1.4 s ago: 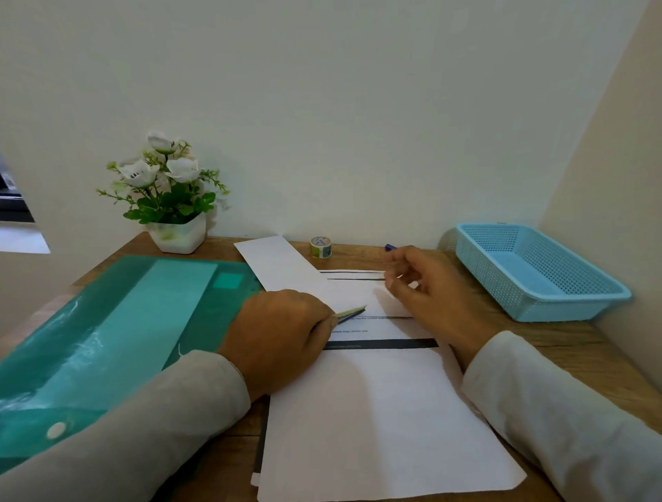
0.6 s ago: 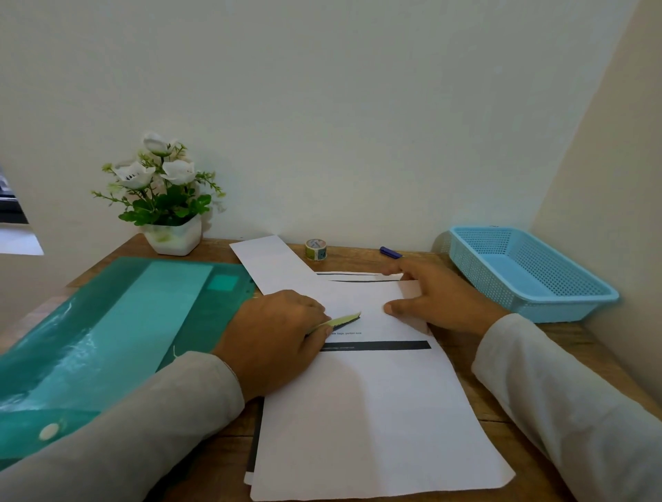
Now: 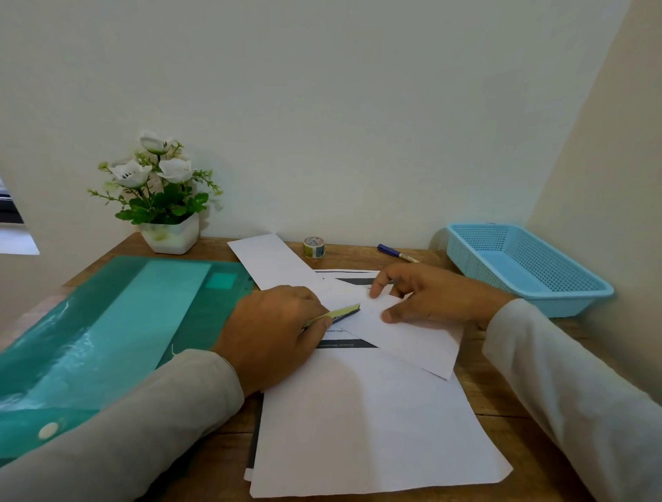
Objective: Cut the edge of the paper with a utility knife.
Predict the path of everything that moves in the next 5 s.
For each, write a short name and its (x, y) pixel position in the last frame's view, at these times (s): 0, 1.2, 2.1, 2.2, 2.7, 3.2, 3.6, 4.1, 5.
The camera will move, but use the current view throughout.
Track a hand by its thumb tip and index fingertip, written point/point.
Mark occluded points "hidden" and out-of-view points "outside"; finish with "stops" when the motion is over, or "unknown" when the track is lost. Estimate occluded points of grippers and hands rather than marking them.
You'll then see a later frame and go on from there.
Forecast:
folded white paper: (398, 329) (468, 289) (434, 310) (432, 312) (417, 322) (398, 321) (386, 321) (372, 321) (361, 299)
left hand: (333, 317)/(328, 310) (328, 309)/(338, 283) (328, 308)/(338, 285) (327, 308)/(337, 283) (329, 309)/(338, 282) (335, 318)/(347, 299) (338, 316)/(348, 296) (340, 319)/(350, 301) (340, 317)/(347, 292)
right hand: (381, 316)/(370, 298) (441, 211)/(430, 266) (415, 229)/(405, 283) (410, 231)/(402, 285) (392, 244)/(384, 299) (375, 272)/(370, 298) (372, 296)/(367, 283) (368, 308)/(364, 275) (370, 303)/(361, 269)

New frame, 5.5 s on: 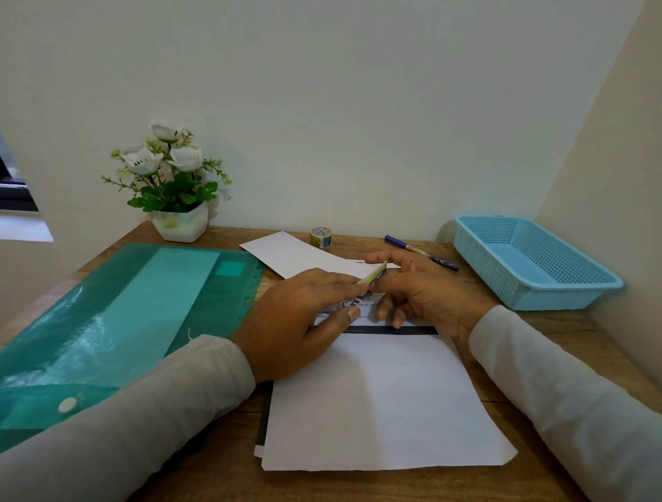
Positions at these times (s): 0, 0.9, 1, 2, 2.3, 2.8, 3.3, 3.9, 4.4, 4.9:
white envelope: (309, 262) (356, 219) (352, 205) (353, 211) (354, 213) (358, 217) (390, 291) (382, 320) (372, 320) (359, 326)
left hand: (354, 305)/(364, 280) (328, 212)/(328, 155) (330, 181)/(335, 127) (335, 88)/(314, 28) (332, 85)/(346, 64) (322, 74)/(337, 88) (301, 253)/(294, 276) (321, 279)/(326, 269) (272, 344)/(282, 322) (288, 308)/(303, 291)
right hand: (365, 286)/(363, 260) (396, 184)/(384, 183) (390, 146)/(376, 147) (411, 115)/(421, 86) (387, 103)/(396, 69) (369, 166)/(368, 137) (380, 256)/(378, 239) (368, 295)/(357, 288) (369, 294)/(356, 288) (334, 283)/(306, 282)

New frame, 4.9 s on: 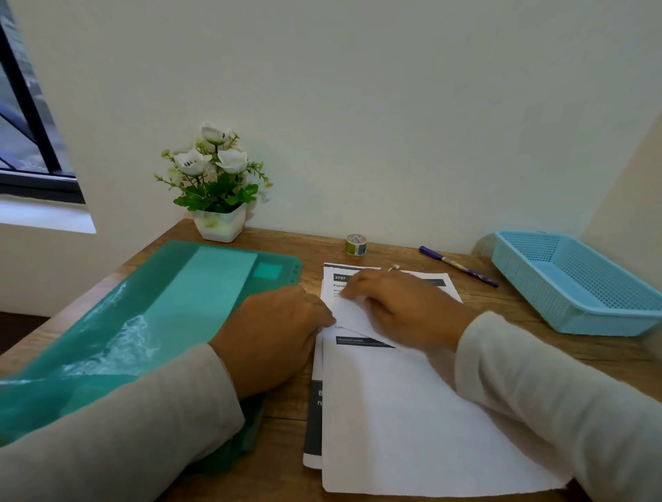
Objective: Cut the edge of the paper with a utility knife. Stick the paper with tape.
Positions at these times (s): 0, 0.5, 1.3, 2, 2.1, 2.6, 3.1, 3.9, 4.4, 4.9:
white envelope: (398, 340) (401, 341) (401, 342) (404, 343) (403, 344) (405, 347) (410, 345) (420, 323) (344, 310) (339, 320)
left hand: (329, 317)/(343, 300) (326, 322)/(338, 299) (334, 324)/(333, 311) (332, 318)/(342, 298) (338, 306)/(348, 290) (338, 323)/(345, 306) (338, 329)/(345, 309) (328, 293)/(342, 267) (263, 289)/(277, 266) (280, 309)/(274, 295)
right hand: (372, 293)/(343, 291) (376, 292)/(347, 288) (375, 290)/(345, 283) (374, 296)/(348, 286) (376, 296)/(349, 286) (370, 304)/(344, 294) (353, 313)/(351, 286) (405, 278)/(391, 275) (412, 276)/(408, 266) (409, 304)/(408, 293)

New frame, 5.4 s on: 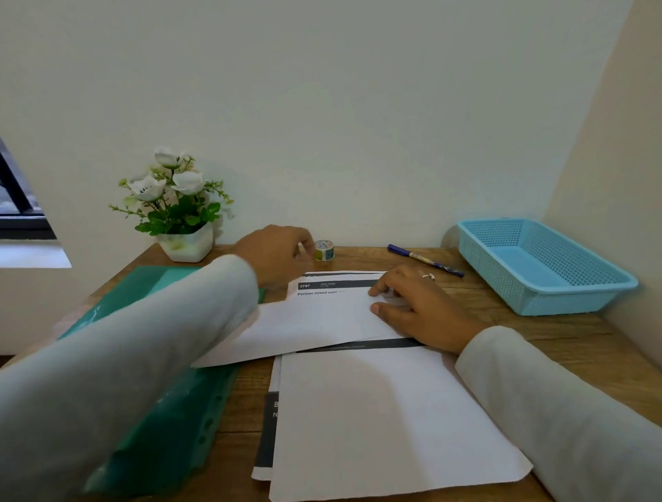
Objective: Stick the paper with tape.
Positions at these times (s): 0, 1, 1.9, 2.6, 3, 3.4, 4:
white envelope: (305, 324) (321, 329) stops
small roll of patterned tape: (324, 250) (345, 292) (347, 294) (349, 294) (346, 288) (329, 258) (323, 249)
small blue patterned piece of tape: hidden hidden (357, 292) (358, 292) (381, 275) (379, 280) (377, 281)
left hand: (310, 258)/(316, 253) (345, 290)/(342, 298) (346, 292)/(347, 299) (349, 292)/(350, 296) (341, 289)/(340, 300) (324, 258)/(322, 262) (344, 257)/(342, 260)
right hand: (373, 306)/(371, 294) (373, 297)/(376, 282) (360, 303)/(358, 293) (364, 301)/(362, 300) (384, 279)/(386, 281) (383, 282)/(385, 282) (382, 287)/(384, 284)

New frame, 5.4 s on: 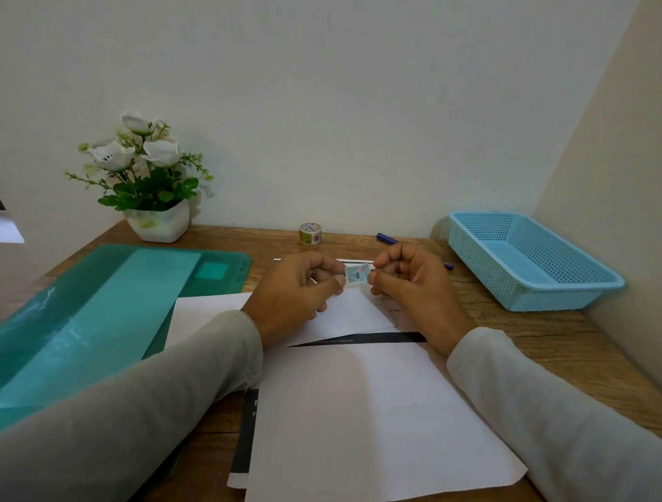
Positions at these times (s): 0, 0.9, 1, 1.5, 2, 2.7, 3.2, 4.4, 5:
small blue patterned piece of tape: (357, 274) (348, 286) (348, 286) (347, 287) (351, 287) (349, 288) stops
left hand: (340, 277)/(342, 269) (343, 290)/(339, 271) stops
right hand: (373, 275)/(377, 266) (358, 277)/(355, 276) (359, 278)/(354, 277) (358, 280)/(353, 277) (370, 276)/(361, 271) (360, 289)/(348, 273) (350, 290)/(337, 273) (353, 288)/(347, 274) (353, 292)/(349, 275)

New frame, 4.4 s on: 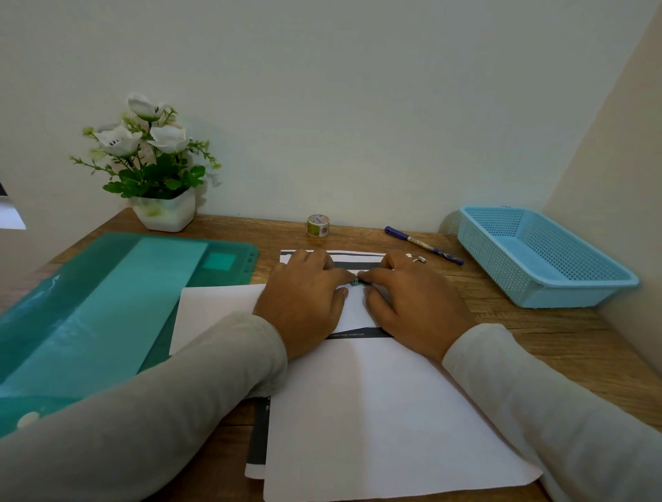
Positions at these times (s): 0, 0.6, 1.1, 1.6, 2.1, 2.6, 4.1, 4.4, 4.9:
white envelope: (296, 313) (295, 313) (295, 313) (295, 313) (297, 313) (296, 313) (352, 246) (373, 232) (444, 216)
small blue patterned piece of tape: (356, 282) (356, 281) (356, 281) (355, 282) (356, 280) hidden (436, 231) (462, 224) (555, 229)
left hand: (347, 281)/(348, 267) (350, 283)/(346, 266) (350, 286)/(338, 265) (349, 287)/(339, 267) (350, 287)/(340, 269) (349, 286)/(340, 267) (278, 224)/(272, 186) (281, 227)/(283, 223) (333, 159)/(306, 205)
right hand: (364, 281)/(357, 267) (364, 286)/(359, 268) (361, 286)/(356, 269) (356, 284)/(344, 268) (367, 290)/(347, 278) (363, 287)/(350, 270) (437, 234)/(436, 232) (467, 226)/(465, 225) (562, 234)/(552, 234)

